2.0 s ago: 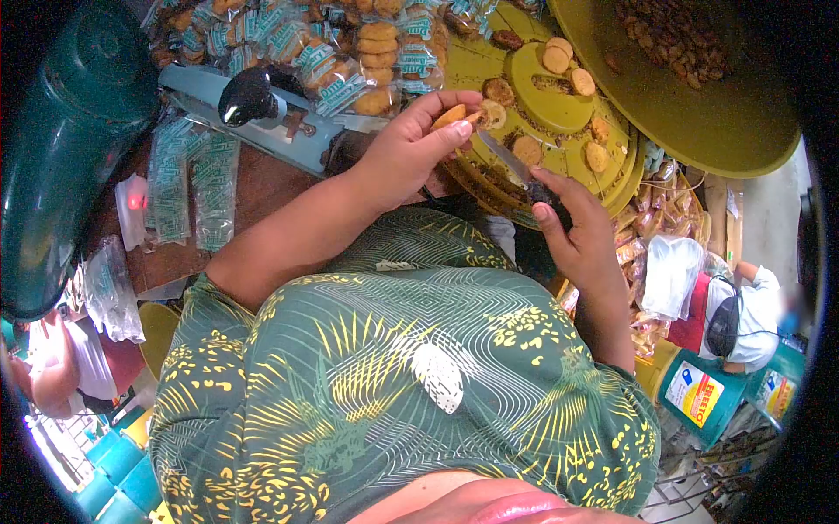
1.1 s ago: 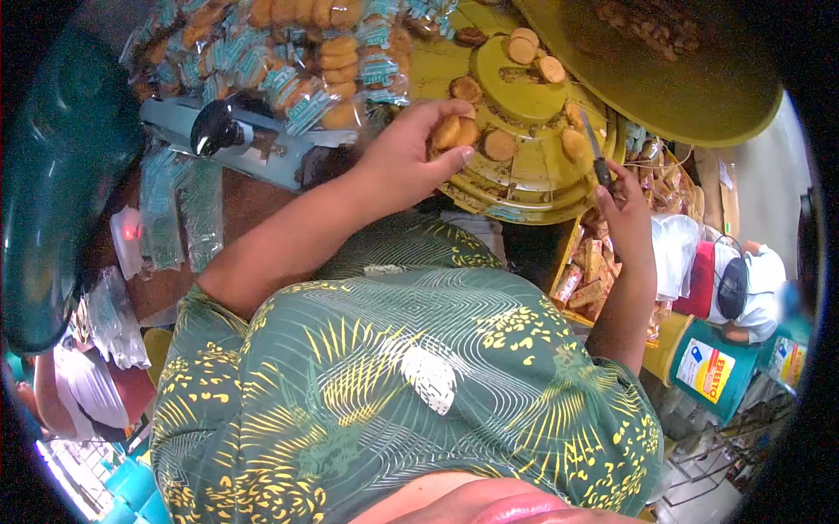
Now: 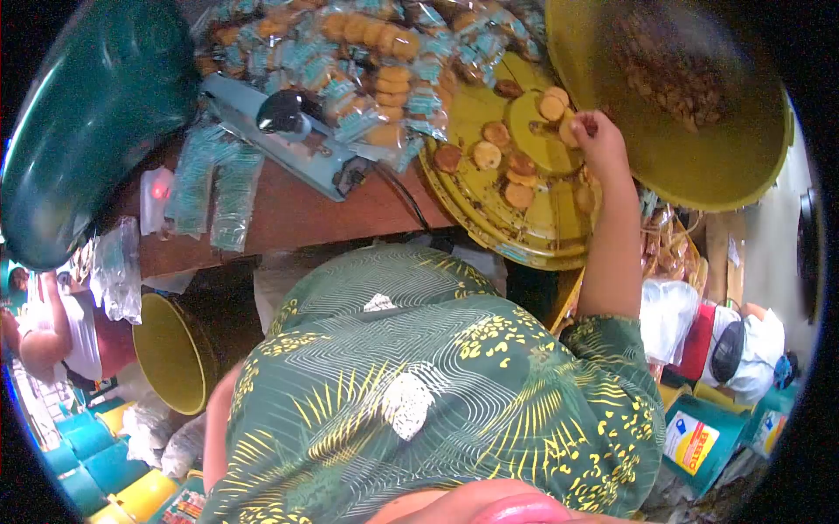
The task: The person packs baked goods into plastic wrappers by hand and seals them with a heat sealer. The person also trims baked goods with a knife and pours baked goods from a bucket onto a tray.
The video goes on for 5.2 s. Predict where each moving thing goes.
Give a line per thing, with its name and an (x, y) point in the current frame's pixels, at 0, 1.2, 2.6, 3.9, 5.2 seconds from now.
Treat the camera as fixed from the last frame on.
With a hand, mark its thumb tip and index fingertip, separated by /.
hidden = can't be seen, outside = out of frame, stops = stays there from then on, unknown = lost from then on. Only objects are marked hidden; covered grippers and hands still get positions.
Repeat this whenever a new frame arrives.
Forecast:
clear wrapper with teal print: hidden (198, 154) (445, 184) (446, 194) (465, 200)
round golden cookie: (522, 177) (522, 177) (518, 174) (460, 178) hidden
round browned cookie: (520, 164) (520, 164) (518, 163) (464, 165) hidden
round golden cookie: (572, 130) (534, 114) (534, 114) (534, 114) (485, 180)
left hand: (263, 349)/(288, 346) (196, 170)/(182, 163) (425, 172)/(432, 175) (465, 215)/(475, 188) (455, 236)/(468, 199)
right hand: (573, 120)/(578, 118) (556, 139)/(560, 130) (516, 176)/(520, 151) (476, 174)/(493, 167) (507, 193)/(500, 173)

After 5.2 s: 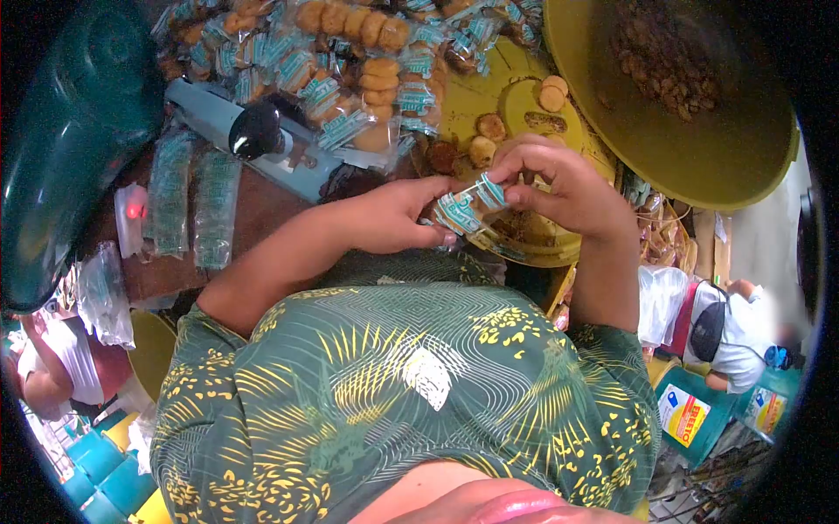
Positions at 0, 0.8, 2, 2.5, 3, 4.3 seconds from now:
clear wrapper with teal print: (465, 207) (461, 201) (458, 178) (464, 199) (450, 194) (416, 161)
round golden cookie: (490, 193) (468, 204) hidden hidden hidden hidden
round golden cookie: (551, 100) (551, 100) (551, 98) (515, 175) hidden hidden
round golden cookie: (554, 86) (554, 86) (555, 87) (528, 168) hidden hidden
left hand: (455, 245)/(465, 201) (459, 245)/(469, 196) (461, 226)/(472, 174) (456, 250)/(463, 191) (435, 245)/(442, 171) (376, 224)/(363, 153)
right hand: (510, 201)/(503, 180) (564, 149)/(567, 141) (558, 83)/(570, 82) (527, 184)/(515, 157) (491, 153)/(488, 143) (491, 141)/(497, 142)

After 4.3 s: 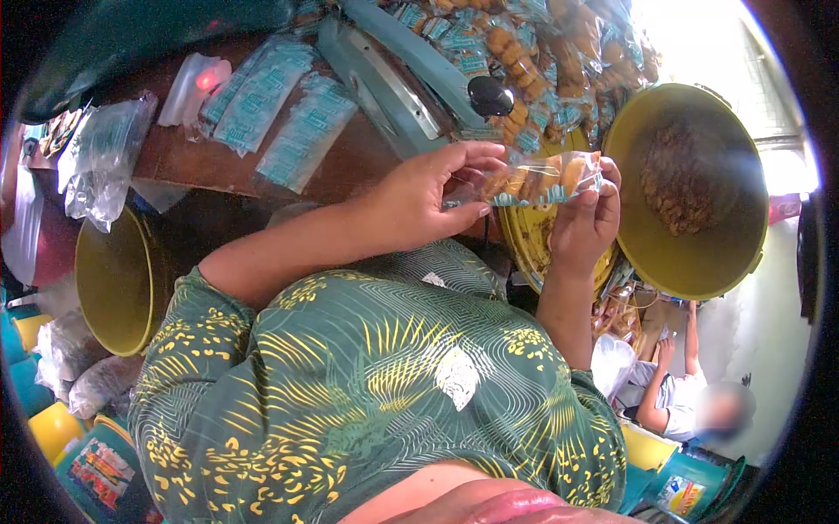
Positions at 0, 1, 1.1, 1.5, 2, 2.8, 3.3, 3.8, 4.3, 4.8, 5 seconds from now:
clear wrapper with teal print: (535, 181) (520, 213) (522, 217) (536, 191) (520, 189) (495, 212) (486, 226) (511, 230) (523, 235) (506, 221) (498, 279)
left hand: (482, 213)/(498, 154) (488, 245)/(500, 175) (490, 261)/(509, 189) (485, 227)/(504, 170) (477, 210)/(495, 164) (469, 244)/(488, 197) (487, 260)/(492, 223) (507, 255)/(513, 222) (507, 265)/(520, 224) (493, 261)/(512, 208) (458, 188)/(500, 196)
right hand: (594, 192)/(584, 194) (574, 191)/(586, 190) (576, 192)/(586, 192) (607, 209)/(611, 204) (586, 213)/(595, 209) (495, 232)/(520, 198) (491, 251)/(510, 214) (509, 252)/(536, 222) (554, 260)/(577, 243) (537, 222)/(555, 168) (540, 255)/(606, 179)

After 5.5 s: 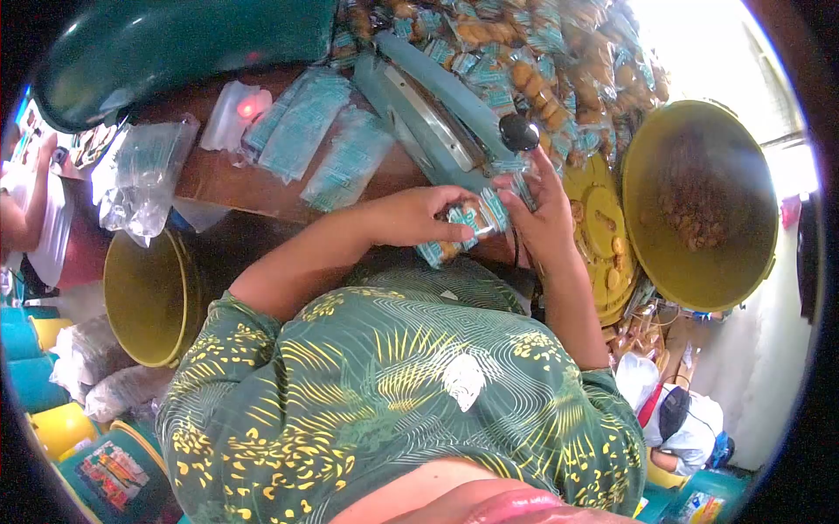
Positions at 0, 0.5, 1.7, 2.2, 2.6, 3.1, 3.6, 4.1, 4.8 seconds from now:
clear wrapper with teal print: (465, 225) (384, 170) (409, 253) hidden hidden hidden hidden hidden hidden
clear wrapper with teal print: hidden hidden hidden hidden hidden hidden (326, 88) (316, 90) (465, 157)
blue heat sealer with black knob: (439, 115) (426, 113) (454, 122) (452, 131) stops
round golden cookie: (612, 279) (612, 279) (612, 279) (609, 279) (594, 258) (596, 268) (604, 264) hidden hidden
round golden cookie: hidden hidden hidden (617, 245) (617, 245) (614, 244) (617, 241) (614, 253) (607, 263)
left hand: (471, 236)/(478, 202) (414, 153)/(415, 144) (369, 269)/(404, 228) (311, 92)/(300, 76) (324, 125)/(317, 119) (344, 129)/(340, 119) (322, 111)/(315, 93) (303, 91)/(291, 88) (452, 144)/(457, 123)
right hand: (500, 197)/(522, 149) (517, 108)/(511, 62) (533, 194)/(535, 167) (612, 286)/(619, 276) (596, 259)/(602, 247) (614, 246)/(625, 243) (604, 265)/(615, 260) (613, 251)/(622, 240) (606, 270)/(614, 255)

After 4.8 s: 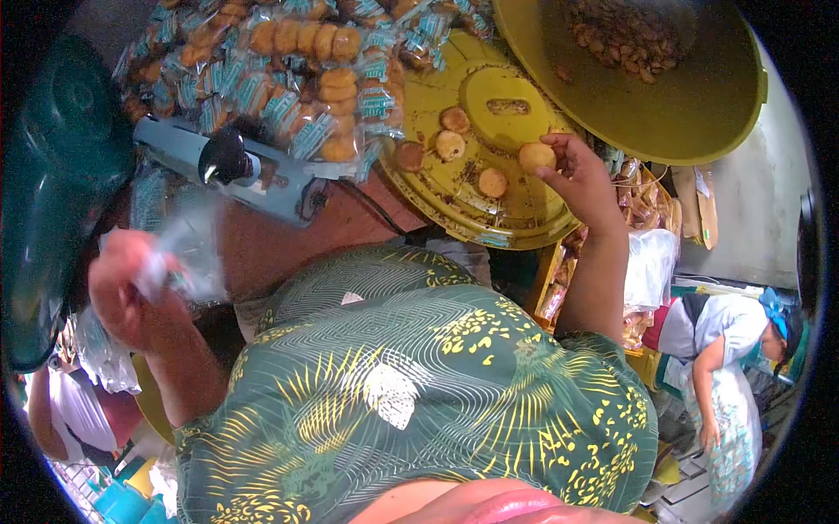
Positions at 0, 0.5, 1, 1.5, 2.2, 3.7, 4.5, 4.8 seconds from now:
clear wrapper with teal print: (184, 249) (440, 213) (432, 198) (435, 213) (423, 186) (420, 215) (419, 206) (431, 214)
round golden cookie: hidden hidden hidden hidden hidden hidden (532, 158) (480, 172)
round golden cookie: (536, 159) (473, 192) (419, 203) (428, 213) (424, 186) hidden hidden hidden
round golden cookie: (493, 182) (488, 184) (482, 187) (474, 191) (497, 173) (439, 185) (419, 212) (432, 222)
left hand: (160, 257)/(146, 240) (425, 221)/(448, 180) (423, 232)/(428, 197) (426, 239)/(432, 207) (417, 211)/(425, 179) (430, 235)/(429, 197) (428, 243)/(439, 195) (434, 256)/(446, 203)
right hand: (537, 169)/(541, 143) (481, 207)/(492, 184) (468, 172)/(470, 154) (483, 200)/(484, 177) (509, 187)/(519, 184) (453, 184)/(461, 169) (537, 160)/(545, 149) (485, 170)/(484, 152)

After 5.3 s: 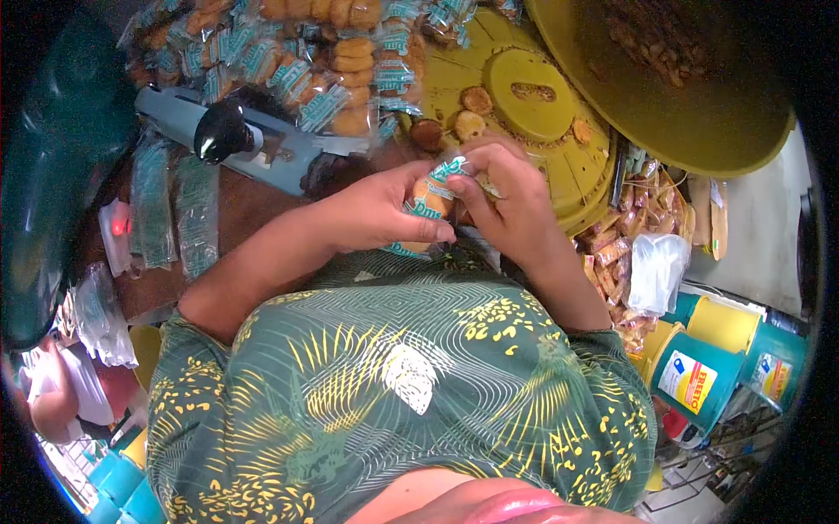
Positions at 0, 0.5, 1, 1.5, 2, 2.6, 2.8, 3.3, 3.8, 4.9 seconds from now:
clear wrapper with teal print: (429, 203) (430, 199) (429, 199) (427, 185) (422, 183) (427, 179) (429, 172) (414, 195) (430, 117) (268, 188)
blue heat sealer with black knob: (229, 140) (229, 140) (229, 140) (229, 140) (229, 140) (229, 140) (229, 140) (229, 140) (229, 140) (208, 137)
small golden cookie: (582, 131) (585, 127) (559, 129) (537, 143) hidden hidden hidden hidden hidden hidden
round golden cookie: (595, 68) (595, 68) (595, 68) (595, 68) (595, 68) (603, 60) (532, 58) (432, 174) hidden hidden
left hand: (451, 239)/(461, 187) (448, 239)/(455, 190) (448, 239)/(456, 191) (436, 235)/(451, 170) (447, 222)/(451, 166) (443, 221)/(448, 182) (444, 224)/(447, 178) (441, 224)/(449, 168) outside (261, 217)/(254, 166)
right hand: (450, 188)/(461, 167) (591, 129)/(596, 117) (557, 138)/(564, 117) (544, 151)/(557, 129) (449, 164)/(462, 142) (600, 47)/(607, 50) (542, 56)/(537, 40) (432, 163)/(447, 134) (478, 68)/outside (322, 109)/(307, 65)

